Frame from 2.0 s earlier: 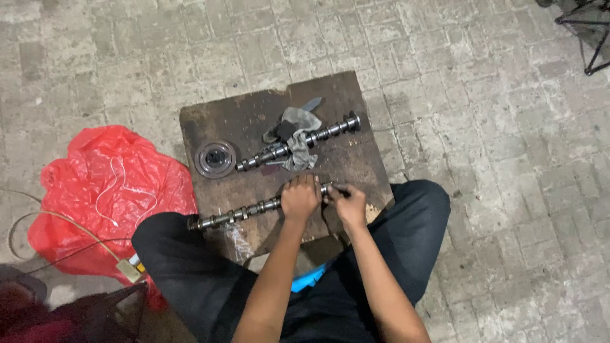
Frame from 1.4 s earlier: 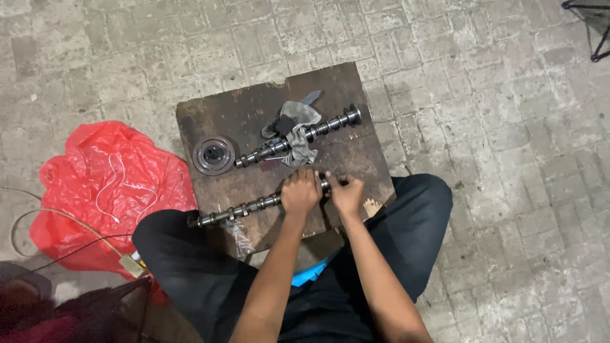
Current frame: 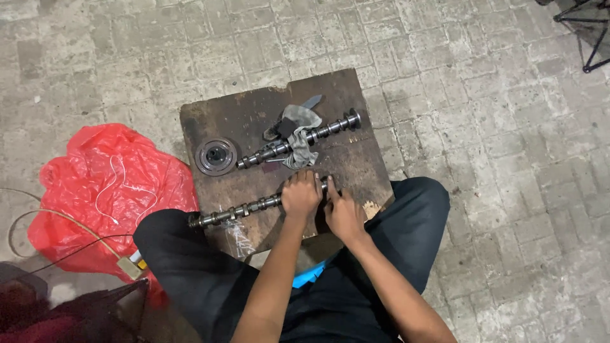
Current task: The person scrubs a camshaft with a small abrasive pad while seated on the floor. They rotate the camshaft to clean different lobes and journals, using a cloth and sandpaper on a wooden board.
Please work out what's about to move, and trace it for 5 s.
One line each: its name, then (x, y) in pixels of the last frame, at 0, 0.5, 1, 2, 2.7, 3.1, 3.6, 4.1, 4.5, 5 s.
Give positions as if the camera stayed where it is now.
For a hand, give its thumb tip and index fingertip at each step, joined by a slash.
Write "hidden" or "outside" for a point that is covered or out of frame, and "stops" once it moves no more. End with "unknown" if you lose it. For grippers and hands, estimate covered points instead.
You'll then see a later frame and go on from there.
steel camshaft: (263, 203) (263, 203) (264, 207) (271, 214) stops
small dark sandpaper piece: (334, 189) (330, 191) (339, 186) (327, 193) (332, 189) (328, 192) (326, 195) (330, 190) (360, 179) (342, 184)
torn scrap of sandpaper: hidden hidden hidden hidden hidden hidden hidden hidden (319, 198) (314, 174)
left hand: (315, 175)/(309, 180) (314, 175)/(308, 179) (318, 176)/(313, 175) (321, 199)/(319, 191) (330, 197)/(320, 196) (316, 196)/(318, 189) (317, 205)/(318, 199) (326, 200)/(317, 203) (326, 198)/(312, 205) (318, 179)/(319, 176)
right hand: (330, 206)/(330, 178) (328, 201)/(327, 175) (327, 186)/(341, 176) (336, 196)/(343, 207) (334, 191)/(340, 201) (330, 189)/(336, 201) (333, 201)/(323, 197) (330, 197)/(340, 208) (355, 175)/(354, 180) (342, 184)/(341, 191)

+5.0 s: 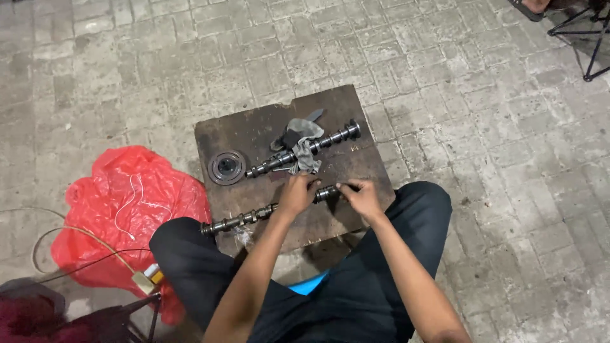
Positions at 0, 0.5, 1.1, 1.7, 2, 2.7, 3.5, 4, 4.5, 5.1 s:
left hand: (318, 183)/(319, 181) (323, 194)/(315, 177) (315, 201)/(315, 193) (314, 199)/(314, 192) (314, 200)/(316, 191) (314, 198)/(316, 190) (321, 197)/(316, 192) (320, 201)/(322, 190) (326, 201)/(317, 199) (325, 201)/(320, 193)
right hand: (341, 187)/(340, 194) (331, 194)/(333, 193) (329, 192)/(331, 195) (328, 190)/(330, 195) (330, 192)/(329, 194) (328, 184)/(338, 182) (329, 182)/(337, 184) (332, 188)/(338, 190) (336, 194)/(335, 195) (330, 199)/(332, 195)

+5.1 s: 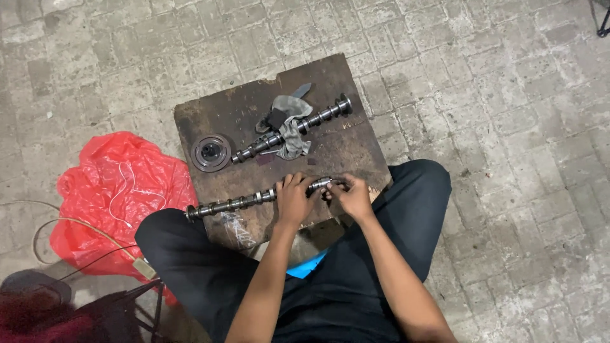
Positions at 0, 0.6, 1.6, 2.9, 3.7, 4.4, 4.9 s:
right hand: (325, 187)/(327, 183) (332, 184)/(332, 188) (325, 183)/(332, 180) (342, 176)/(342, 177) (331, 191)/(330, 186) (323, 187)/(328, 186) (327, 188)/(326, 184)

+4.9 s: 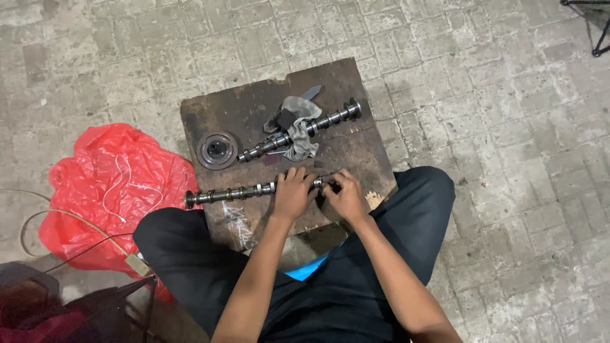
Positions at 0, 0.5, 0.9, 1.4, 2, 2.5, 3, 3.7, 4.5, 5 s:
right hand: (328, 187)/(328, 183) (329, 186)/(328, 187) (327, 180)/(330, 179) (323, 187)/(329, 177) (321, 185)/(332, 174) (325, 178)/(329, 176) (328, 186)/(334, 185) (319, 182)/(328, 175) (319, 176)/(327, 174) (318, 170)/(327, 172)

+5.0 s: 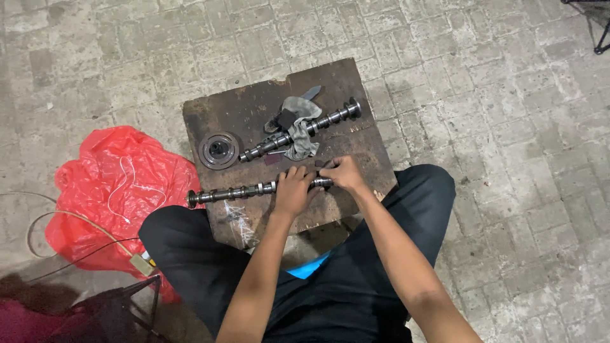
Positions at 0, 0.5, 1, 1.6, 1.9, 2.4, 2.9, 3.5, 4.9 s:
small dark sandpaper piece: (326, 171) (325, 171) (328, 174) (328, 181) (329, 176) (326, 176) (326, 174) (326, 177) (336, 182)
right hand: (317, 171)/(326, 172) (318, 174)/(327, 174) (326, 184)/(327, 174) (326, 184)/(329, 181) (328, 183)/(332, 173) (323, 178)/(328, 174) (326, 176)/(327, 173) (325, 182)/(325, 174) (332, 186)/(335, 182)

